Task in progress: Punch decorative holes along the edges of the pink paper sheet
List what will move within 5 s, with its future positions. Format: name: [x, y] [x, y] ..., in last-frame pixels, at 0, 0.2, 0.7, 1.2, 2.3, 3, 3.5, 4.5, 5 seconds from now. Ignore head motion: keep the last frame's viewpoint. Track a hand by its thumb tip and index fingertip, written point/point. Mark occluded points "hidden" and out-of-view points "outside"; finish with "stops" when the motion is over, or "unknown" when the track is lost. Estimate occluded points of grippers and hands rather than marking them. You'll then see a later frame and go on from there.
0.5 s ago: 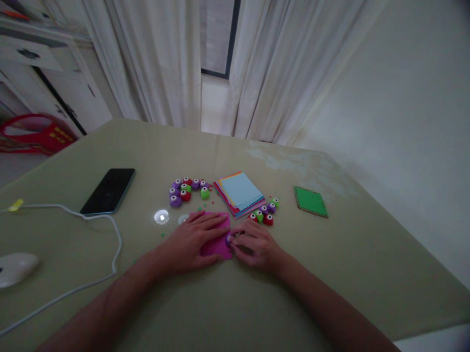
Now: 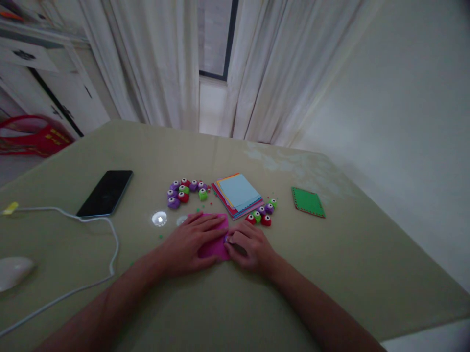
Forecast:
purple craft punch: [228, 240] [229, 239] [244, 226] hidden [243, 220] stops
green craft punch: [203, 196] [203, 196] [203, 196] [201, 194] [235, 233] [229, 235] stops
right hand: [227, 245]/[228, 248] [229, 243]/[229, 244] [242, 224]/[241, 225] [197, 195]/[201, 187] [234, 241]/[234, 230] [230, 241]/[225, 229] [230, 240]/[223, 235] [230, 240]/[223, 237] [233, 244]/[223, 241]

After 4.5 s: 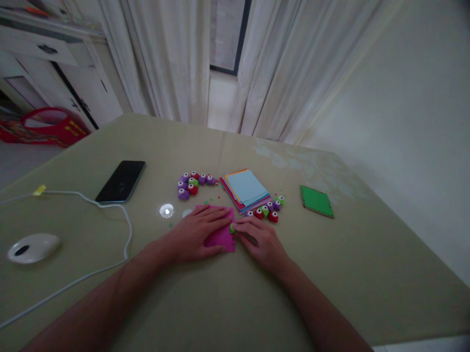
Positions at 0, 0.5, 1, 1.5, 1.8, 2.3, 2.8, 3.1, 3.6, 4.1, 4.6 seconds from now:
green craft punch: [234, 229] [234, 229] [234, 229] [238, 226] [237, 228] [237, 228] [240, 226] [244, 225] [246, 220] hidden hidden
purple craft punch: [211, 180] [211, 180] [211, 180] [211, 180] [211, 180] [211, 180] [211, 180] [211, 180] [211, 180] [212, 180] [240, 220]
left hand: [226, 250]/[236, 216] [227, 250]/[236, 217] [226, 248]/[234, 217] [230, 236]/[238, 229] [225, 227]/[234, 231] [224, 227]/[234, 232] [226, 249]/[233, 215] [225, 248]/[232, 214] [225, 245]/[230, 214] [222, 242]/[227, 212] [222, 242]/[226, 212]
right hand: [237, 233]/[230, 229] [240, 237]/[230, 233] [235, 235]/[230, 234] [236, 236]/[233, 237] [236, 236]/[235, 239] [235, 236]/[234, 238] [241, 230]/[237, 225] [242, 225]/[241, 220] [237, 212]/[236, 206] [212, 181]/[211, 177] [239, 224]/[238, 218]

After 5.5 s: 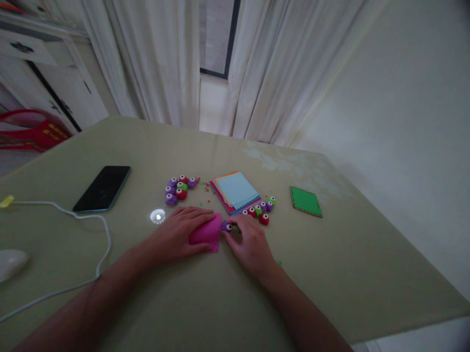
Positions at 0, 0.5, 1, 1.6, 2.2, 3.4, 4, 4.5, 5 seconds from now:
right hand: [227, 230]/[225, 225] [226, 231]/[225, 225] [224, 233]/[222, 225] [223, 232]/[217, 225] [225, 230]/[217, 228] [224, 231]/[218, 227] [232, 222]/[229, 214] stops

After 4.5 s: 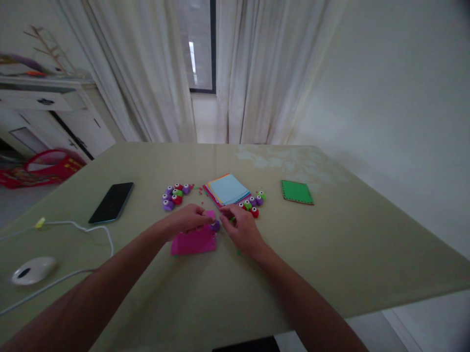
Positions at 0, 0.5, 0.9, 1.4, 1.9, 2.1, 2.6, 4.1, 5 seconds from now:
purple craft punch: [216, 226] [215, 226] [215, 226] [213, 227] [213, 225] [213, 224] [217, 222] [242, 202] [242, 202]
red craft punch: [177, 200] [177, 200] [177, 200] [177, 200] [177, 200] [177, 200] [177, 200] [183, 192] [233, 209]
left hand: [223, 220]/[203, 225] [222, 222]/[204, 224] [221, 222]/[203, 224] [220, 225]/[201, 227] [220, 225]/[203, 223] [213, 209]/[197, 218] [204, 239]/[205, 213] [210, 240]/[211, 218] [209, 240]/[211, 212]
right hand: [221, 217]/[217, 212] [221, 215]/[218, 211] [221, 216]/[217, 212] [217, 222]/[212, 225] [219, 220]/[209, 221] [225, 213]/[217, 211] [215, 226]/[215, 220] [182, 197]/[181, 191] [232, 212]/[236, 207]

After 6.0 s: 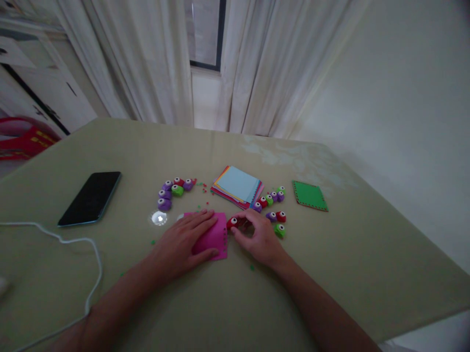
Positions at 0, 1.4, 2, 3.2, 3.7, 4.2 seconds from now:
red craft punch: [233, 224] [231, 232] [230, 233] [227, 228] stops
right hand: [233, 229]/[231, 221] [233, 237]/[228, 229] [231, 238]/[226, 230] [228, 231]/[224, 224] [233, 226]/[228, 219] [233, 226]/[226, 217]

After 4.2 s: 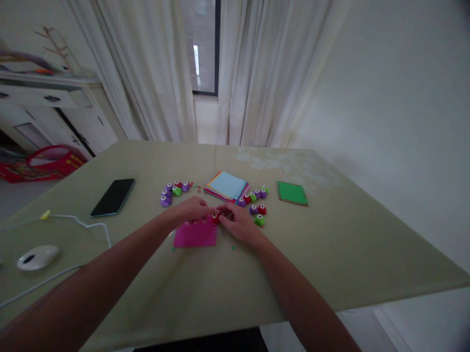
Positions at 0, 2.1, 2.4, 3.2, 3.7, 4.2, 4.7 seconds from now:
red craft punch: [216, 218] [214, 219] [214, 220] [228, 214] [231, 211] [234, 207] [237, 204]
purple craft punch: [166, 201] [166, 201] [166, 201] [166, 201] [166, 201] [173, 206] [209, 217]
left hand: [223, 213]/[207, 217] [217, 203]/[213, 199] [198, 198]/[190, 205] [208, 241]/[214, 212] [206, 236]/[211, 211] [172, 207]/[172, 206] [206, 220]/[210, 214]
right hand: [220, 217]/[215, 211] [222, 210]/[212, 209] [217, 214]/[214, 208] [225, 215]/[225, 212] [237, 206]/[233, 202] [225, 208]/[225, 192] [206, 220]/[205, 210]

